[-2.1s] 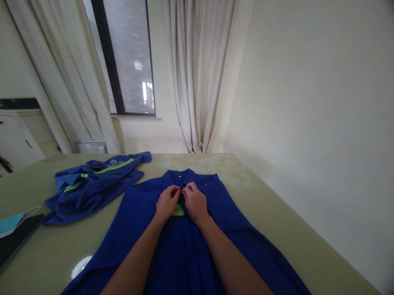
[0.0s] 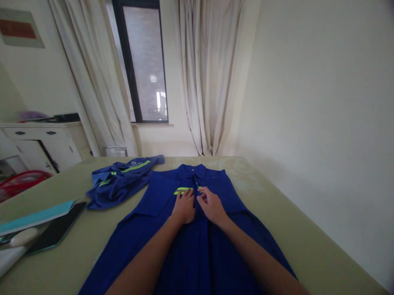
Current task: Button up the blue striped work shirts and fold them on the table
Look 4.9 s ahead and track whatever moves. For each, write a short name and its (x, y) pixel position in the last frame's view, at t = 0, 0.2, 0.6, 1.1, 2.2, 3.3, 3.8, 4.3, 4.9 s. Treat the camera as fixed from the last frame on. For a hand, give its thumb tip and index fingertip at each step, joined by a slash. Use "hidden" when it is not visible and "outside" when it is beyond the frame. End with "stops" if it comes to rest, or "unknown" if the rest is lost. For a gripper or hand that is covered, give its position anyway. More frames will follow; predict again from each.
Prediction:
dark blue work shirt with neon stripes: (194, 223) (194, 221) (195, 223) (197, 221) (198, 220) (197, 222) (200, 223) (198, 227) (135, 179)
left hand: (196, 205)/(199, 194) (193, 193)/(195, 192) (192, 207)/(197, 200) (197, 211)/(198, 199) (190, 207)/(194, 203) (196, 214)/(189, 223) (197, 210)/(199, 216) (196, 227)/(206, 212) (112, 148)/(113, 136)
right hand: (199, 197)/(196, 192) (203, 226)/(201, 214) (203, 205)/(201, 201) (206, 195)/(206, 201) (215, 198)/(215, 194) (215, 209)/(211, 203) (257, 187)/(259, 182) (235, 202)/(236, 195) (249, 196)/(246, 195)

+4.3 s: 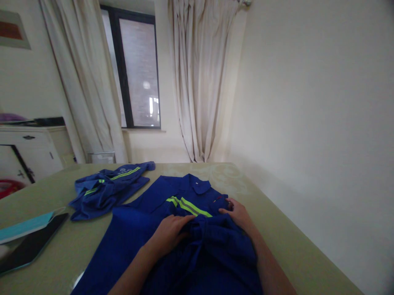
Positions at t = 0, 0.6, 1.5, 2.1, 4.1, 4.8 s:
dark blue work shirt with neon stripes: (188, 234) (125, 187) (101, 202) (112, 195) (181, 227) (176, 227)
left hand: (186, 234)/(196, 218) (102, 156)/(104, 143) (149, 209)/(152, 193) (129, 200)/(134, 197) (152, 209)/(149, 205) (160, 249)/(163, 233)
right hand: (224, 206)/(225, 200) (237, 201)/(235, 200) (195, 222)/(195, 208) (197, 221)/(196, 206) (219, 199)/(225, 196) (225, 227)/(222, 212)

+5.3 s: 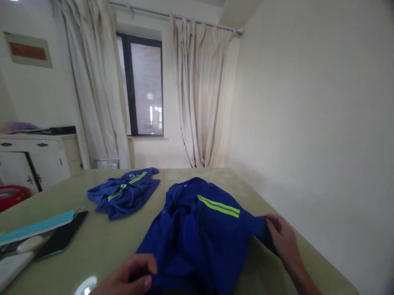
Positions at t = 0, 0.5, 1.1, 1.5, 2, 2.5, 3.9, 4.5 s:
dark blue work shirt with neon stripes: (197, 234) (194, 242) (197, 235) (190, 234) (195, 229) (193, 224) (191, 207) (191, 211)
left hand: (152, 275)/(157, 275) (169, 214)/(170, 210) (175, 212)/(176, 212) (126, 187)/(126, 181) (198, 224)/(202, 213) (191, 204)/(194, 199) (188, 213)/(191, 213) (196, 251)/(197, 228)
right hand: (267, 220)/(264, 217) (206, 227)/(206, 218) (207, 211)/(202, 216) (206, 210)/(202, 212) (202, 202)/(200, 200) (205, 196)/(206, 204) (203, 223)/(201, 210) (212, 218)/(220, 219)

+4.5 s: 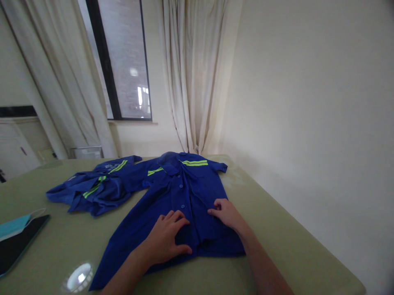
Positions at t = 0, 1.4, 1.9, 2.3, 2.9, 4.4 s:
left hand: (189, 251)/(191, 224) (183, 220)/(184, 223) (182, 221)/(184, 222) (182, 223)/(184, 225) (184, 224)/(184, 226) (184, 222)/(182, 221)
right hand: (207, 211)/(217, 211) (189, 213)/(187, 216) (193, 221)/(187, 225) (192, 221)/(183, 224) (195, 224)/(183, 223) (183, 223)/(186, 221)

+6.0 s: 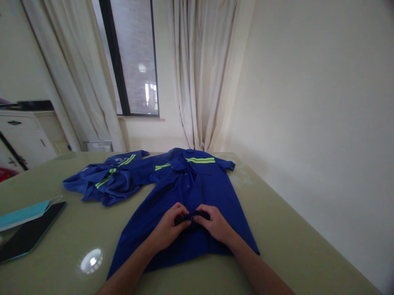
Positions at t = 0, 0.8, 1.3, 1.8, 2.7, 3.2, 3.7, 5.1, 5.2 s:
left hand: (191, 220)/(190, 218) (192, 224)/(196, 218) (189, 221)/(194, 218) (186, 223)/(191, 222) (192, 225)/(189, 221) (201, 244)/(202, 247) (200, 258)/(201, 258) (196, 215)/(193, 213) (195, 214)/(193, 214)
right hand: (193, 217)/(195, 219) (197, 206)/(201, 219) (195, 209)/(199, 223) (192, 221)/(192, 219) (192, 220)/(193, 220) (194, 208)/(192, 202) (203, 212)/(198, 209) (193, 211)/(193, 207) (193, 211)/(193, 207)

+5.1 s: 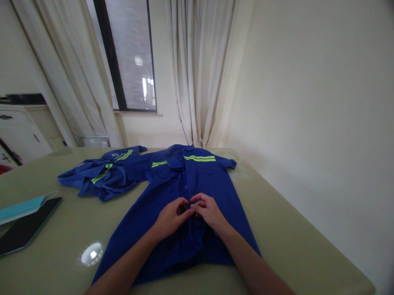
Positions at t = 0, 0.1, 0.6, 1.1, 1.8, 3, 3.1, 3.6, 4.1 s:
left hand: (194, 210)/(191, 207) (193, 208)/(191, 209) (192, 213)/(190, 211) (186, 206)/(187, 207) (187, 212)/(192, 210) (188, 207)/(193, 209) stops
right hand: (191, 206)/(191, 202) (191, 205)/(191, 202) (190, 207)/(191, 200) (200, 206)/(195, 206) (194, 210)/(193, 208) (195, 208)/(194, 209) stops

